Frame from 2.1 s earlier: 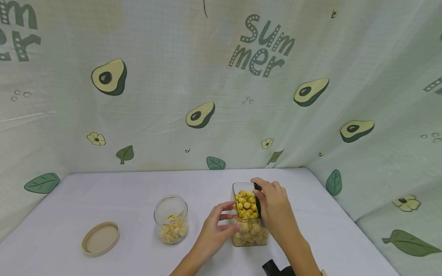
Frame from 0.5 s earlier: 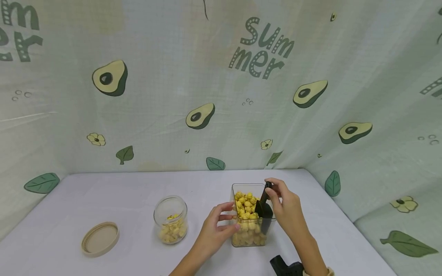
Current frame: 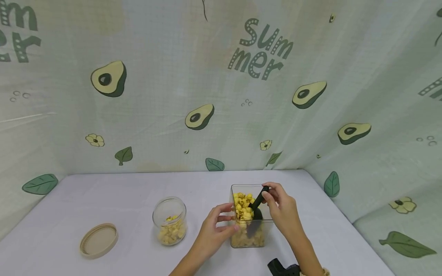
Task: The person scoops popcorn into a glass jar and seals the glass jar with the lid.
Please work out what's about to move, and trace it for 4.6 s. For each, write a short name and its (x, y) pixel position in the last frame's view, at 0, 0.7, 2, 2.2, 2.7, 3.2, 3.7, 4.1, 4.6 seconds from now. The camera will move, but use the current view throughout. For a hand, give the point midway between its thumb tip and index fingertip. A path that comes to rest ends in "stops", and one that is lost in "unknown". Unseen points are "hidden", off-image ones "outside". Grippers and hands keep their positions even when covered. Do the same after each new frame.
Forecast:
right hand: (267, 191) (269, 190) (275, 188) (277, 187) (272, 190) (273, 190) (273, 192) (274, 188) (272, 195)

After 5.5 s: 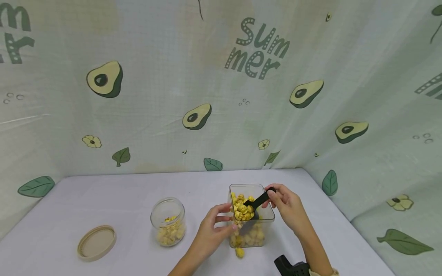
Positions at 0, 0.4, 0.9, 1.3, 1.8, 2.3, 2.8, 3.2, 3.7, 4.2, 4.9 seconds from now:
black plastic scoop: (253, 206) (253, 204) (254, 202) (256, 198) (256, 194) (260, 190) (258, 185) (252, 185) (235, 188) (215, 189) (196, 192)
left hand: (236, 217) (236, 218) (236, 217) (237, 218) (236, 217) (235, 217) (234, 217) (222, 213) (178, 219) (151, 217) (156, 220)
right hand: (270, 193) (269, 192) (275, 191) (279, 190) (282, 190) (285, 186) (286, 184) (280, 184) (266, 187) (242, 187) (222, 186)

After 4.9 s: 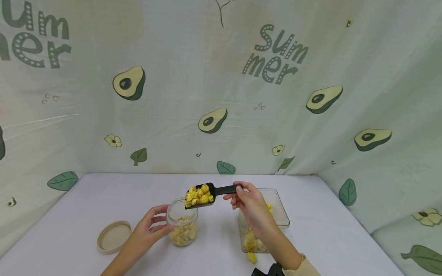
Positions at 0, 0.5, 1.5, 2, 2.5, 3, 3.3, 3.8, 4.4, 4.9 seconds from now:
black plastic scoop: (211, 192) (207, 195) (202, 200) (209, 195) (227, 190) (252, 186) (261, 184) (275, 186) (281, 198) (277, 203)
left hand: (171, 218) (171, 218) (172, 219) (172, 219) (170, 217) (169, 210) (181, 213) (217, 217) (245, 220) (249, 221)
right hand: (236, 188) (229, 187) (216, 193) (228, 189) (251, 185) (281, 183) (293, 181) (301, 181) (292, 189) (282, 193)

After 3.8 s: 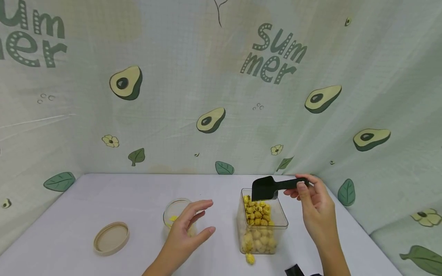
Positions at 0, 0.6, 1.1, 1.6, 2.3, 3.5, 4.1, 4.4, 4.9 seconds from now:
black plastic scoop: (273, 187) (279, 199) (275, 204) (274, 201) (271, 203) (270, 201) (267, 203) (266, 204) (264, 209)
left hand: (214, 219) (243, 221) (247, 222) (249, 220) stops
right hand: (300, 182) (290, 190) (280, 193) (281, 190) (276, 190) (283, 189) (285, 189) (283, 190) (277, 196)

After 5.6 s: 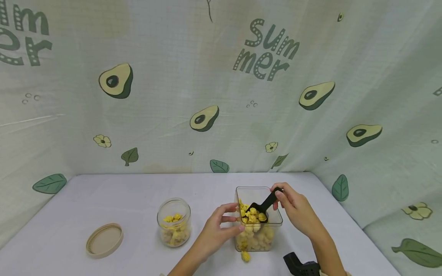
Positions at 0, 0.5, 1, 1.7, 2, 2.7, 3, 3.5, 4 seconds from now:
black plastic scoop: (261, 209) (258, 212) (258, 210) (261, 208) (264, 203) (265, 201) (267, 200) (270, 196) (270, 192)
right hand: (274, 195) (265, 197) (272, 194) (278, 195) (284, 193) (286, 192) (288, 192) (294, 191) (293, 188)

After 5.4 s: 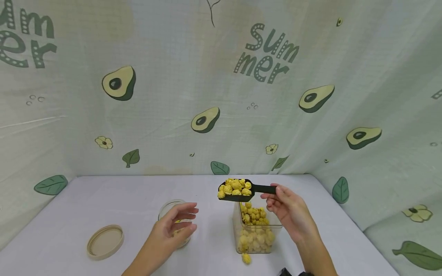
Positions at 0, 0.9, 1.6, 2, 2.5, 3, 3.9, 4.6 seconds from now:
black plastic scoop: (249, 189) (216, 197) (208, 194) (205, 196) (203, 194) (201, 193) (197, 194) (213, 186)
left hand: (197, 219) (157, 219) (162, 222) stops
right hand: (275, 188) (241, 195) (231, 190) (227, 189) (223, 186) (220, 182) (216, 182) (240, 177)

